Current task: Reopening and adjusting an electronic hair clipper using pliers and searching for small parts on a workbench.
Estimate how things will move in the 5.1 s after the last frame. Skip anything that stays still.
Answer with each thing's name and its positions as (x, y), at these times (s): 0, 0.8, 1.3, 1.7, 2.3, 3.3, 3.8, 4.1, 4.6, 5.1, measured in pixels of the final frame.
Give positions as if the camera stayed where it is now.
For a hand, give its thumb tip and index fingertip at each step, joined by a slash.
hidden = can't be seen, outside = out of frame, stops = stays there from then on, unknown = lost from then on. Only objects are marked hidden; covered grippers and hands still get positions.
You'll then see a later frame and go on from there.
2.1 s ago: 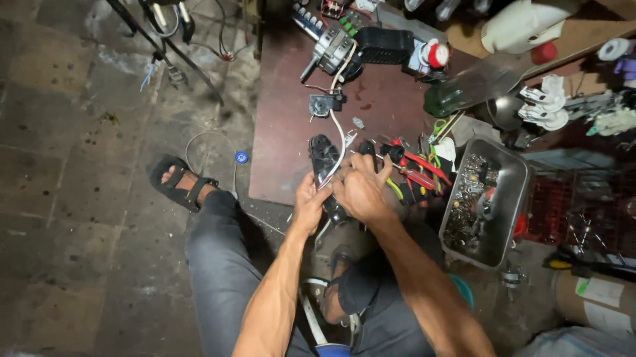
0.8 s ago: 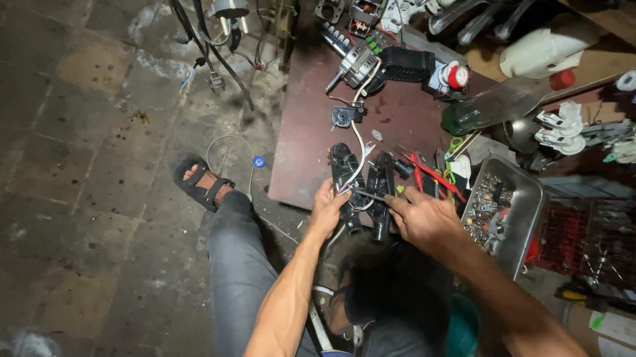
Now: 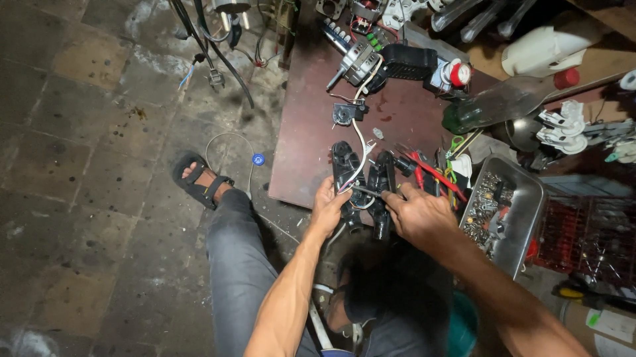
red-handled screwdriver: (386, 196) (381, 191) (377, 193) (377, 189) (375, 193) (375, 191) (374, 188) (381, 192) stops
right hand: (390, 209)/(386, 201) (389, 202)/(394, 201) (379, 197)/(391, 204) (390, 199)/(394, 197) (390, 203)/(398, 201) (385, 196)/(396, 193) (388, 199)/(391, 192) (379, 205)/(397, 199) (378, 196)/(393, 201) (371, 196)/(392, 197)

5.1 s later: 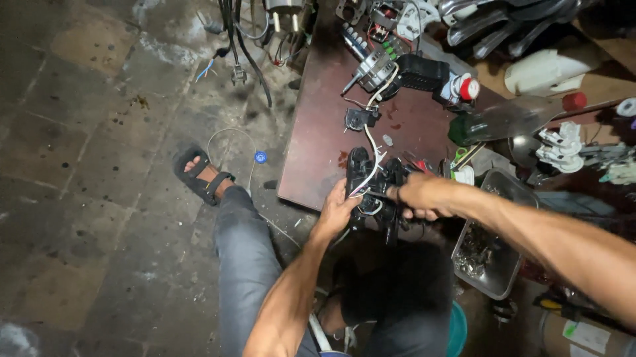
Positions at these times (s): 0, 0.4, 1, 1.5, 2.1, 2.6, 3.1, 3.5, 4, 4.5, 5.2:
red-handled screwdriver: (392, 198) (388, 198) (389, 195) (386, 193) (386, 198) (435, 188) (413, 175) (415, 185) (418, 197) stops
right hand: (384, 200)/(404, 202) (394, 210)/(405, 214) (394, 199)/(413, 210) (392, 200)/(404, 205) (387, 196)/(396, 210) (443, 189)/(436, 188) (413, 178)/(415, 179) (414, 188)/(417, 186) (510, 279)/(510, 277) (491, 262)/(491, 265) (486, 260)/(485, 258)

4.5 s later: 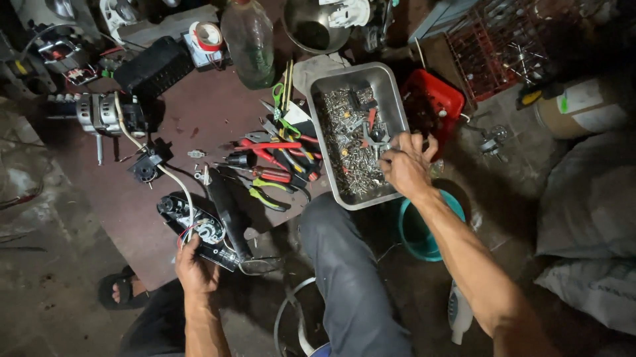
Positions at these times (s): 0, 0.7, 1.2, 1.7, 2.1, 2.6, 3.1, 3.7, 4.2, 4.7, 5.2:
black clipper housing half with white cord: (199, 229) (198, 229) (199, 228) (199, 228) (195, 229) (193, 232) (203, 225) (191, 224) (182, 231) (175, 235) (189, 224)
small metal screw: hidden hidden hidden (389, 163) (379, 199) (271, 271) (216, 270) hidden hidden hidden hidden
left hand: (197, 236)/(194, 229) (197, 236)/(195, 228) (197, 236)/(194, 227) (196, 236)/(194, 228) (196, 235)/(194, 227) (194, 235)/(189, 224) (204, 232)/(195, 222) (202, 232)/(193, 225) (193, 238)/(183, 229) (187, 242)/(178, 232) (198, 232)/(189, 221)
right hand: (385, 165)/(386, 167) (383, 164)/(381, 163) (408, 141)/(401, 138) (387, 165)/(390, 164) (385, 198)/(381, 194) (280, 262)/(277, 258) (222, 273)/(218, 269) (209, 249)/(212, 245) (227, 226)/(225, 223) (225, 227)/(224, 225) (214, 237)/(216, 233)

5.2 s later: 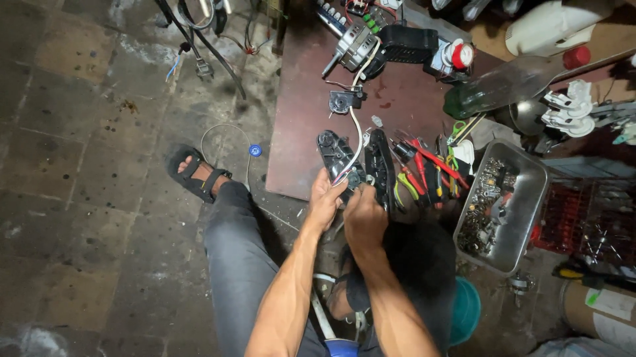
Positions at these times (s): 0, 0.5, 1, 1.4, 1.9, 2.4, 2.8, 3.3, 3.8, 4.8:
red-handled screwdriver: (410, 178) (410, 178) (410, 178) (407, 170) (409, 172) (408, 174) (434, 179) (393, 197) (391, 197) (385, 196)
left hand: (346, 177)/(341, 164) (347, 177)/(342, 164) (347, 176)/(344, 164) (351, 181)/(343, 164) (356, 186)/(343, 166) (354, 187)/(341, 164) (356, 188)/(340, 165) (359, 192)/(340, 165) stops
right hand: (357, 191)/(360, 189) (354, 197)/(363, 186) (406, 180)/(408, 173) (401, 181)/(405, 170) (400, 182)/(404, 168) (402, 182)/(402, 176) (431, 191)/(426, 176) (398, 213)/(398, 206) (399, 212)/(393, 202) (395, 196)/(394, 196)

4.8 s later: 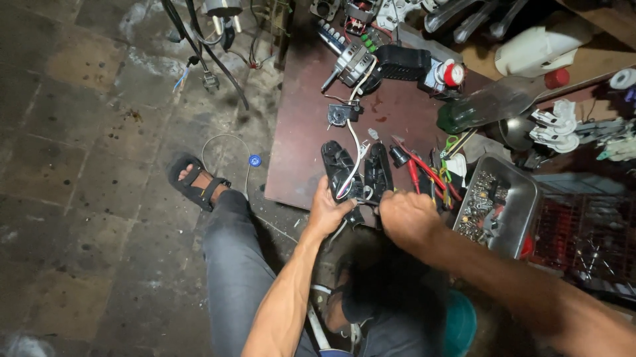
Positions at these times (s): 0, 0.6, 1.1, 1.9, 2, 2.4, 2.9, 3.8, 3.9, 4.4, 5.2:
red-handled screwdriver: (380, 204) (381, 209) (378, 203) (381, 208) (374, 204) (392, 217) (393, 210) hidden hidden hidden (397, 228)
right hand: (389, 204)/(388, 204) (382, 218)/(389, 203) (392, 218)/(391, 204) (374, 215)/(387, 220) (376, 223)/(381, 209) (371, 209)/(383, 224) (369, 208)/(373, 218) (367, 208)/(370, 208) (365, 209)/(368, 209) (366, 204)/(371, 210) (363, 202)/(369, 207)

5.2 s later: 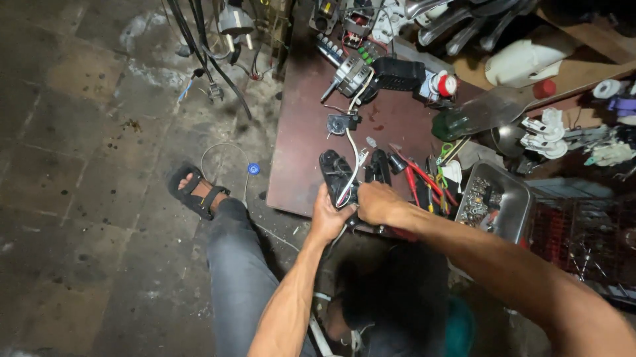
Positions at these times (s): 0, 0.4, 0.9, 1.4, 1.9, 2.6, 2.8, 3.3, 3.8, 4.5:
black clipper cover half: (378, 170) (378, 170) (378, 170) (378, 170) (388, 180) (384, 180) (387, 180) (391, 173) (398, 176) (393, 175)
red-handled screwdriver: (397, 231) (381, 211) (399, 218) (416, 190) (426, 185) stops
left hand: (358, 206)/(338, 178) (357, 207)/(339, 178) (355, 207)/(337, 178) (356, 206)/(337, 180) (356, 204)/(335, 175) (353, 187)/(344, 176) (358, 188)/(350, 180) (360, 191)/(351, 182) (361, 193)/(354, 186) (347, 181)/(353, 183)
right hand: (363, 207)/(370, 212) (359, 205)/(360, 214) (363, 205)/(363, 216) (400, 190)/(400, 186) (384, 189)/(385, 191) (395, 204)/(386, 191) (394, 203)/(384, 191) (380, 205)/(378, 200) (379, 211)/(396, 188) (382, 212)/(386, 210)

